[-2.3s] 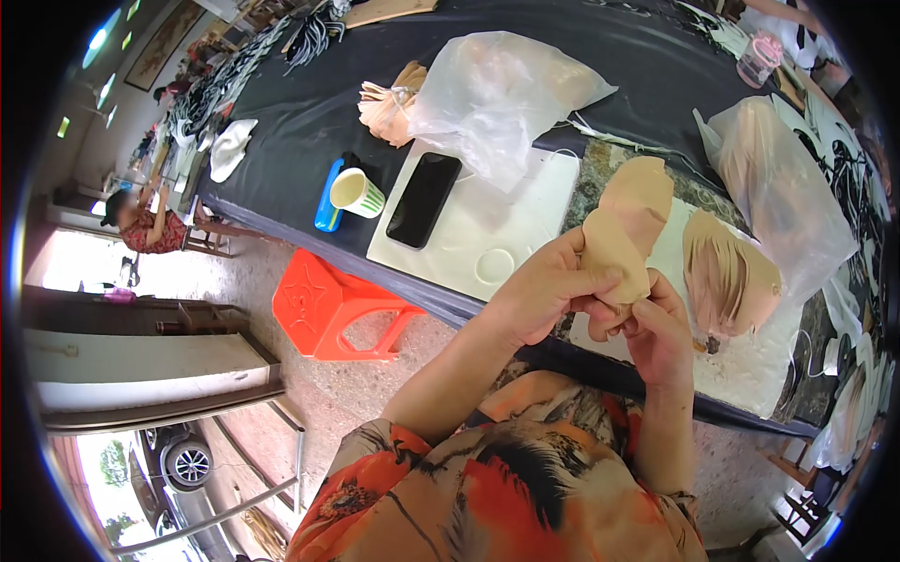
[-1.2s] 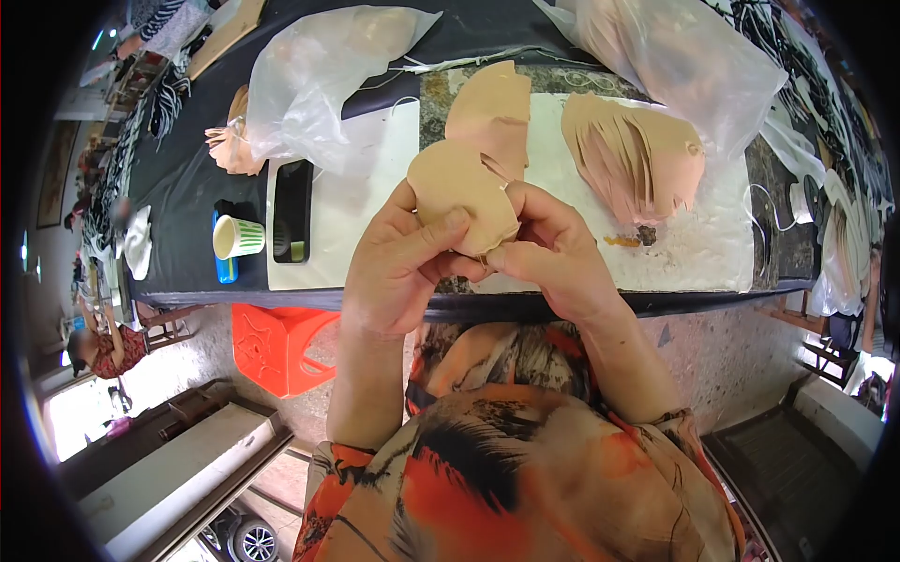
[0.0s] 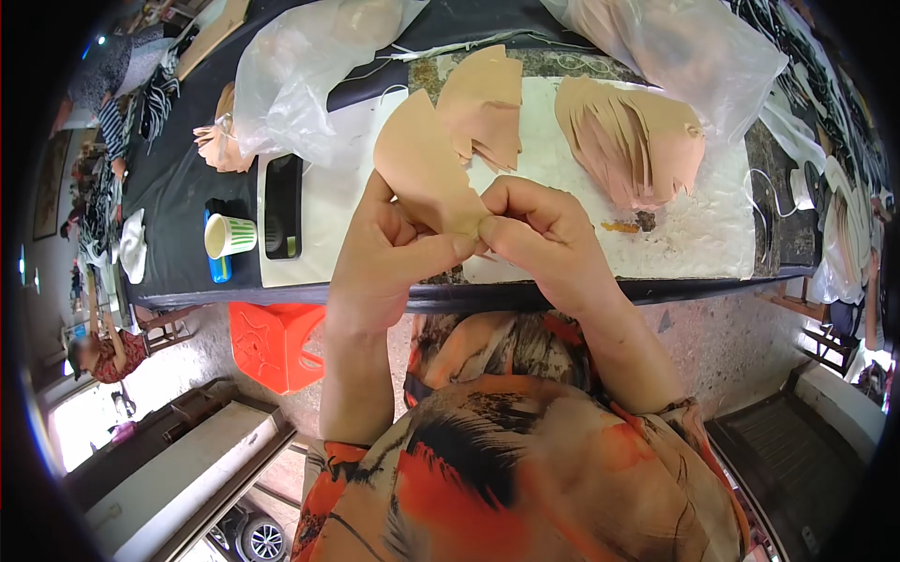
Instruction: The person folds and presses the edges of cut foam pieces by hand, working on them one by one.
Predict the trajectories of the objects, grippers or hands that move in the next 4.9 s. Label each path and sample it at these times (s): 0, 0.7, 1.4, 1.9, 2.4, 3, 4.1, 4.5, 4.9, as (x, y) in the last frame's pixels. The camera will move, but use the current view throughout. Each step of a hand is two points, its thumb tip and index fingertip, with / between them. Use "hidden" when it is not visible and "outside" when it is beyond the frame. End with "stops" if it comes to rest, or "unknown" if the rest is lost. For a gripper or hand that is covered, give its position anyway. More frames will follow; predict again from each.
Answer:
beige fan-shaped foam piece: (427, 169) (435, 169) (441, 173) (446, 167) (488, 181) (660, 137) (669, 132) stops
beige fan-shaped foam piece with yellow mark: (480, 98) (480, 98) (480, 98) (480, 98) (480, 98) (480, 98) (490, 89) (468, 139) (424, 157)
left hand: (461, 242)/(433, 156) (463, 243)/(431, 155) (467, 257)/(442, 144) (478, 247)/(448, 145) (542, 266)/(518, 157) (622, 483)/(672, 482) (463, 107)/(460, 95) (412, 137)/(414, 124) (367, 191)/(393, 175)
right hand: (488, 226)/(484, 238) (501, 217)/(493, 232) (507, 229)/(492, 232) (518, 208)/(506, 227) (585, 239)/(578, 236) (712, 141)/(716, 127) (503, 131)/(492, 109) (446, 126)/(446, 114) (409, 191)/(408, 176)

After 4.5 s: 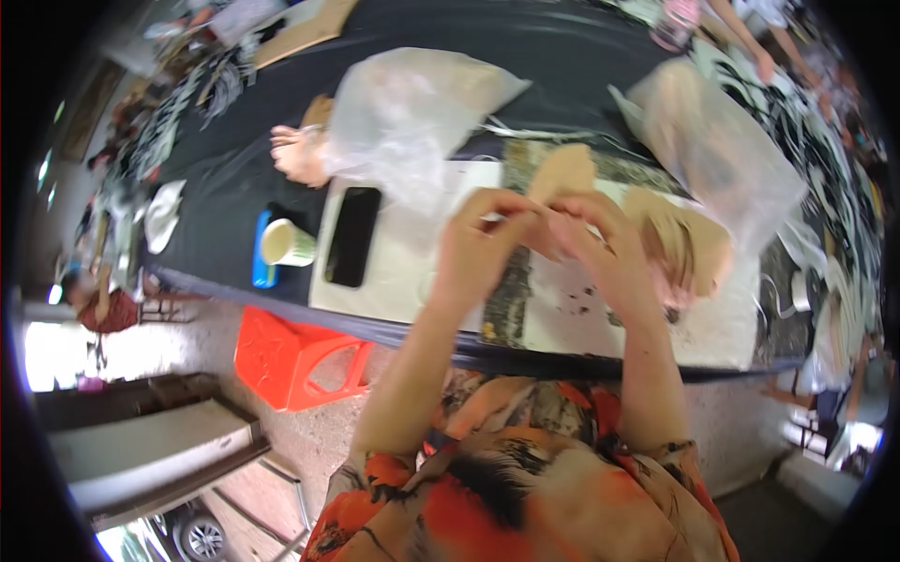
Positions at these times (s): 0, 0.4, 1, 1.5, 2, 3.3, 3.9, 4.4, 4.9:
beige fan-shaped foam piece with yellow mark: (554, 228) (515, 235) (563, 247) (557, 271) (557, 267) (550, 258) (545, 254) (543, 259) (538, 252)
left hand: (527, 219)/(529, 208) (487, 256)/(501, 246) (569, 275)/(570, 254) (561, 274)/(568, 261) (562, 272)/(571, 258) (560, 267)/(563, 255) (578, 289)/(562, 247) (569, 281)/(555, 248) (574, 286)/(556, 238)
right hand: (565, 222)/(559, 209) (525, 267)/(523, 253) (588, 292)/(587, 284) (596, 305)/(591, 297) (597, 307)/(593, 296) (593, 302)/(596, 293) (591, 301)/(589, 292) stops

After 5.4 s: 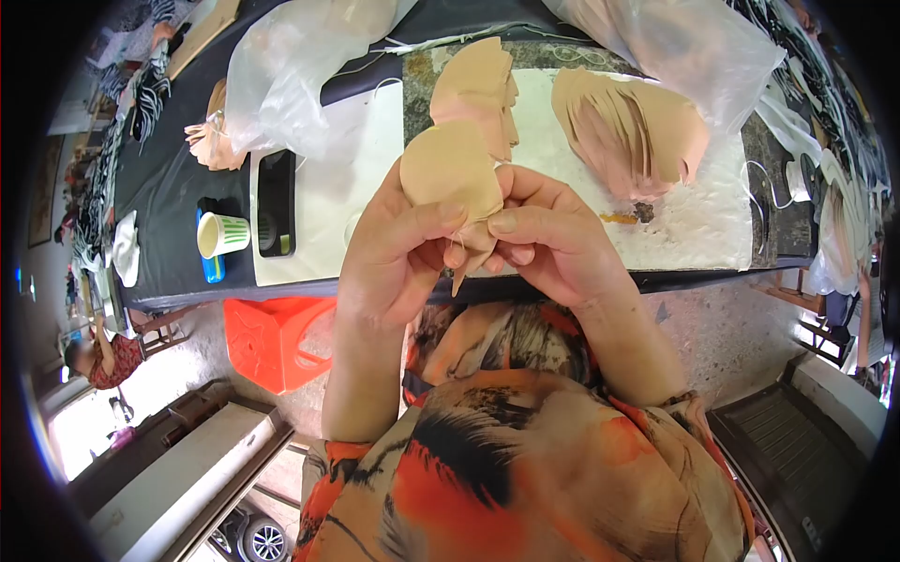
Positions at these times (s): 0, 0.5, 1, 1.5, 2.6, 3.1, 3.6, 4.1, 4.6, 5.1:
beige fan-shaped foam piece with yellow mark: (453, 177) (448, 153) (461, 159) (456, 171) (458, 165) (442, 155) (451, 167) (453, 169) (452, 166) (443, 162)
left hand: (450, 199)/(458, 154) (484, 198)/(466, 155) (483, 189)/(485, 161) (489, 217)/(485, 203) (457, 187)/(472, 163) (478, 207)/(482, 193) (476, 202)/(501, 198) (475, 203)/(497, 196) (478, 207)/(496, 200) (477, 215)/(494, 202)
right hand: (497, 218)/(488, 212) (511, 211)/(504, 204) (521, 204)/(513, 198) (516, 218)/(514, 206) (514, 206)/(507, 199) (521, 213)/(518, 203) (522, 213)/(517, 195) (515, 219)/(520, 197) (515, 223)/(521, 200) (506, 224)/(504, 183)

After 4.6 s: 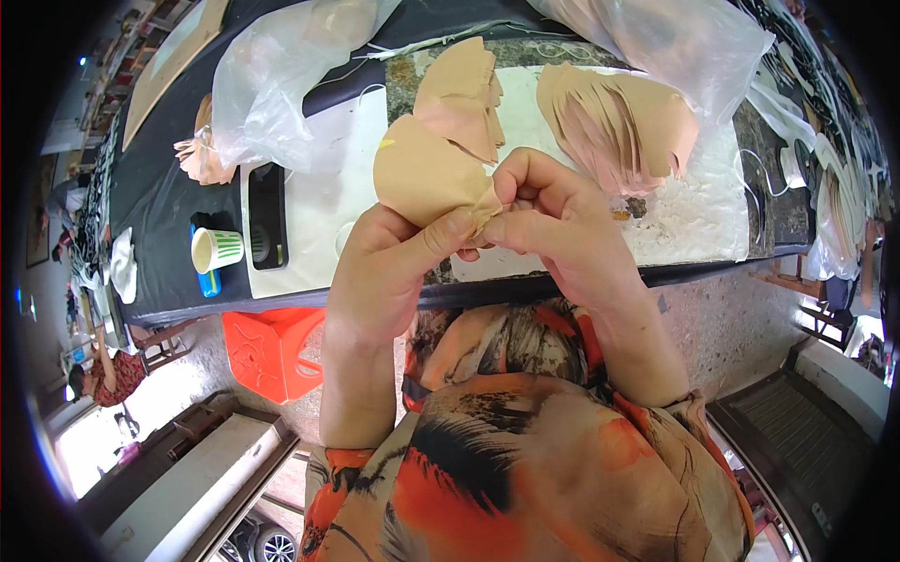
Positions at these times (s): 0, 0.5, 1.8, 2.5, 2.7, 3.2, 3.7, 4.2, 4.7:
beige fan-shaped foam piece with yellow mark: (432, 174) (423, 170) (425, 190) (427, 181) (427, 181) (420, 181) (431, 204) (415, 187) (416, 191)
left hand: (460, 214)/(479, 205) (460, 222)/(478, 208) (455, 240)/(476, 225) (460, 227)/(474, 231) (456, 229)/(472, 231) (457, 235)/(473, 224) (447, 227)/(460, 206) (462, 249)/(471, 214) (452, 249)/(457, 203)
right hand: (498, 229)/(503, 205) (489, 230)/(486, 188) (498, 224)/(483, 200) (489, 240)/(482, 205) (488, 237)/(481, 202) (489, 225)/(485, 215) (493, 219)/(484, 232) (484, 217)/(482, 236) (483, 222)/(474, 228)

